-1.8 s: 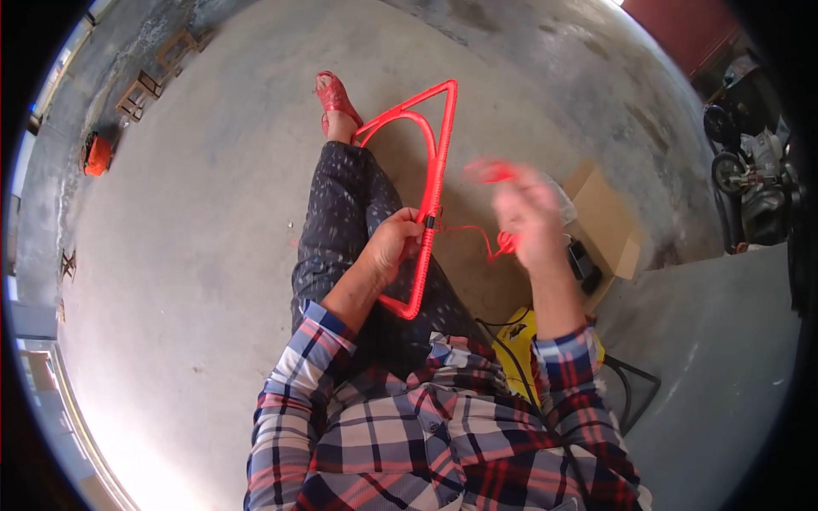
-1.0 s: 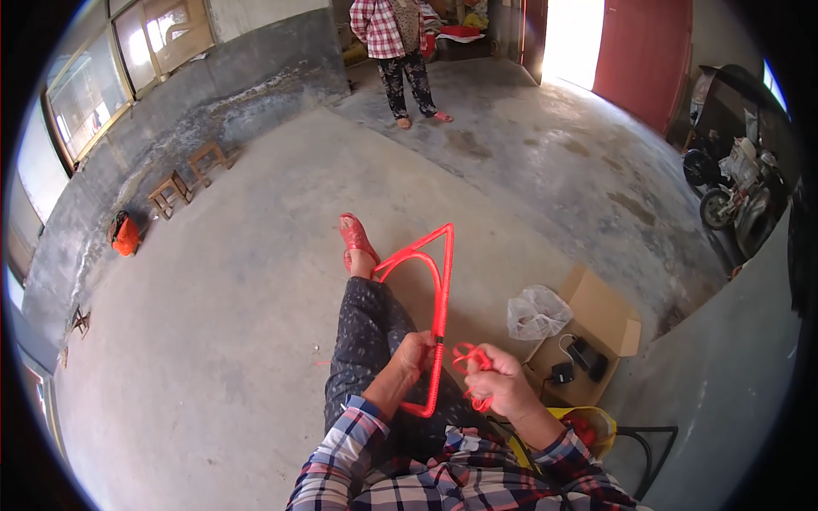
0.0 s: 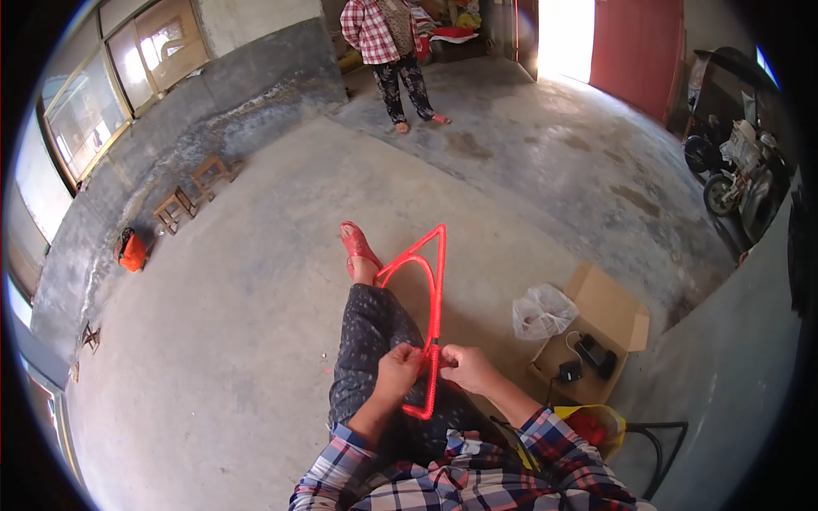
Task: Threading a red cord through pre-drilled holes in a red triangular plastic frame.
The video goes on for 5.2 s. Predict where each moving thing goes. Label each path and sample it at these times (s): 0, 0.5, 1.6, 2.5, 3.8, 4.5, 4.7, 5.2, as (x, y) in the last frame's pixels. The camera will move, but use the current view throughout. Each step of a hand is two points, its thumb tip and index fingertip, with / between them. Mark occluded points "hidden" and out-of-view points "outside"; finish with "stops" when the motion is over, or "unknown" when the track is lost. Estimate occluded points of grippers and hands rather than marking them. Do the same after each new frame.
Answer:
bundle of red cord: (428, 358) (437, 350) (508, 327) (487, 379) (497, 348) (478, 347) (480, 333) (595, 317)
left hand: (421, 351)/(423, 357) (439, 359)/(446, 364) (432, 349)/(442, 339) (472, 383)/(475, 372) (442, 345)/(436, 322) (460, 344)/(461, 340) (462, 342)/(461, 337) (421, 342)/(421, 324)
right hand: (438, 373)/(437, 361) (437, 368)/(436, 351) (499, 319)/(499, 327) (488, 363)/(470, 386) (513, 351)/(513, 347) (492, 368)/(491, 351) (483, 363)/(481, 348) (636, 289)/(619, 291)

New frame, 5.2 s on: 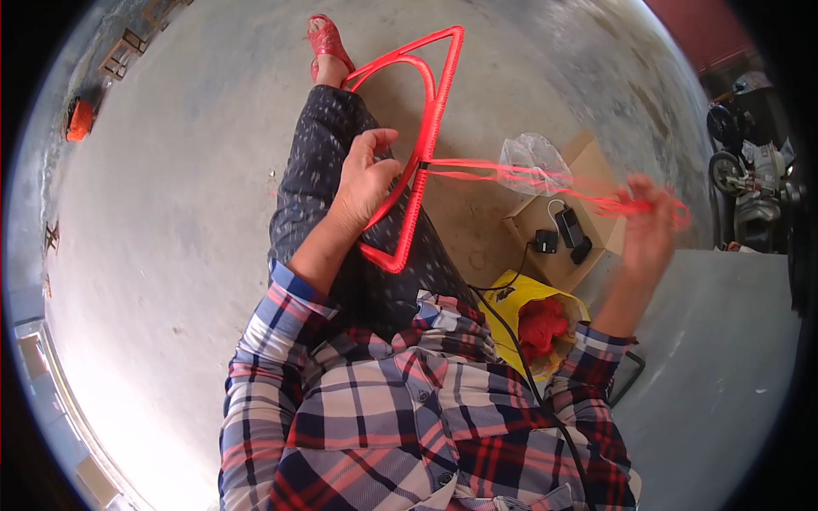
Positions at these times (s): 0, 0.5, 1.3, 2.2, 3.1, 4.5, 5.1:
bundle of red cord: (613, 204) (482, 180) (450, 188) (494, 223) (430, 211) (603, 242) (461, 211)
left hand: (397, 164)/(400, 140) (418, 175)/(424, 170) (418, 159)/(429, 178) (428, 187)/(434, 168) (399, 196)/(399, 191) (412, 170)/(416, 162) (444, 200)/(459, 202)
right hand: (666, 201)/(649, 191) (481, 171)/(479, 156) (432, 166)/(424, 179) (496, 209)/(474, 194) (417, 197)/(406, 184) (615, 250)/(606, 255) (473, 222)/(443, 238)

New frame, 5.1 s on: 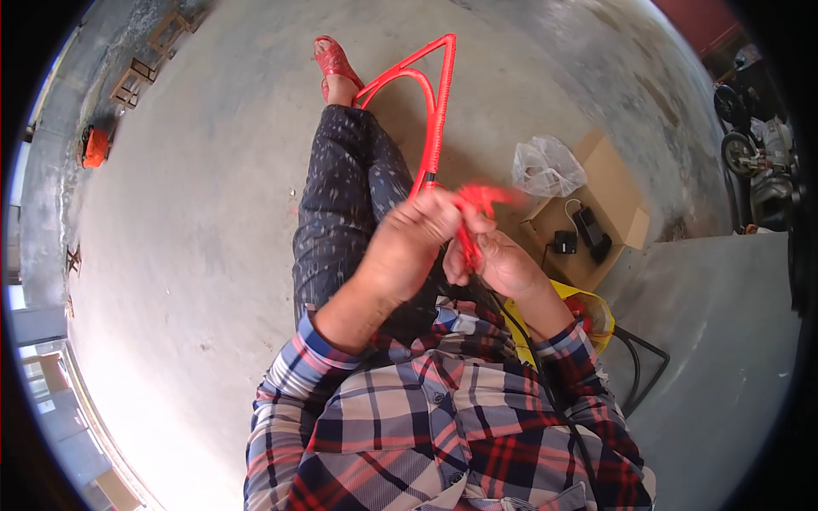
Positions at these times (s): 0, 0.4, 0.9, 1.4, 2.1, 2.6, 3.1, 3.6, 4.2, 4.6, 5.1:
bundle of red cord: (473, 217) (375, 196) (429, 200) (628, 216) (490, 207) (502, 230) (438, 213) (587, 159) (490, 166) (505, 197) (607, 221)
left hand: (454, 208)/(469, 209) (404, 213)/(402, 211) (420, 199)/(419, 195) (431, 182)/(438, 176) (432, 181)/(432, 185) (418, 169)/(414, 167) (401, 191)/(399, 187) (421, 173)/(419, 165) (428, 172)/(434, 175) (417, 165)/(430, 172) (420, 195)/(429, 188)
right hand: (486, 228)/(458, 244) (445, 192)/(440, 193) (439, 212)/(434, 214) (658, 191)/(653, 185) (472, 213)/(479, 207) (487, 223)/(482, 223) (438, 205)/(435, 183) (623, 143)/(606, 138) (476, 171)/(479, 185) (515, 189)/(507, 198) (629, 206)/(610, 214)

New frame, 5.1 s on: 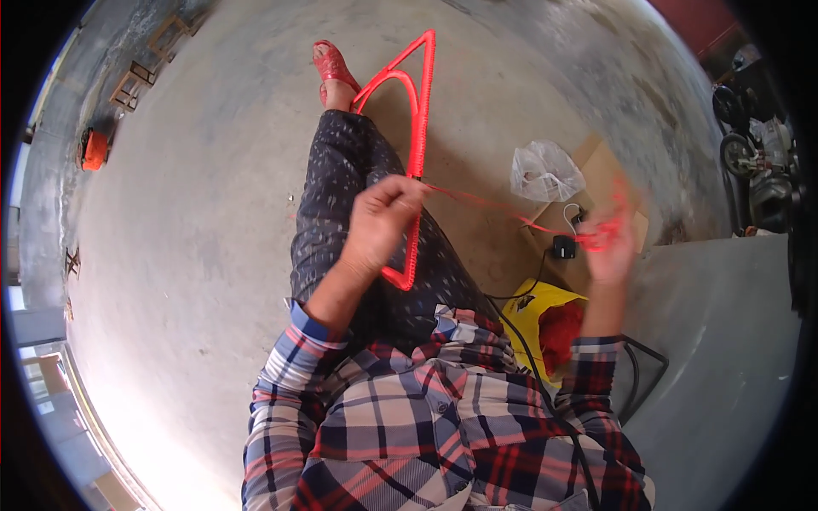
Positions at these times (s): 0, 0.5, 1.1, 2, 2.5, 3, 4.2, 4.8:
red triangular frame: (415, 158) (415, 158) (434, 164) stops
bundle of red cord: (606, 227) (342, 160) (456, 199) (500, 209) (523, 214) (448, 243) (631, 195) (503, 193)
left hand: (418, 203)/(427, 196) (367, 170)/(378, 157) (408, 200)/(409, 190) (429, 188)/(437, 181) (436, 193)/(435, 173) (408, 229)/(400, 223) (419, 184)/(421, 173) (425, 182)/(432, 183)
right hand: (628, 211)/(608, 219) (501, 176)/(474, 184) (473, 199)/(469, 202) (487, 197)/(490, 190) (513, 207)/(517, 192) (454, 238)/(444, 234) (645, 173)/(639, 175) (492, 189)/(497, 201)

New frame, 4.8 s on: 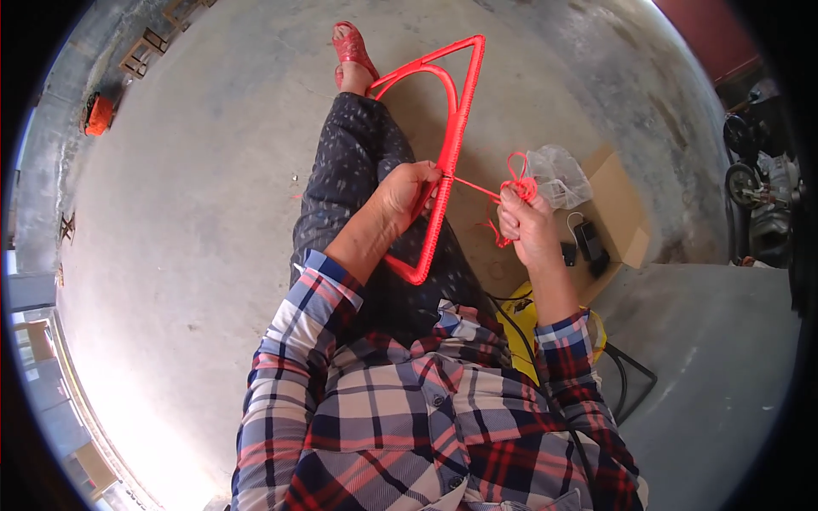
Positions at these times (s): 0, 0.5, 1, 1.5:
bundle of red cord: (516, 194) (525, 216) (345, 154) (443, 199)
left hand: (437, 174)/(444, 176) (448, 190)/(448, 188) (357, 160)/(362, 158) (413, 207)/(414, 192)
right hand: (506, 188)/(509, 201) (539, 193)/(515, 211) (510, 180)/(492, 178) (462, 208)/(462, 199)

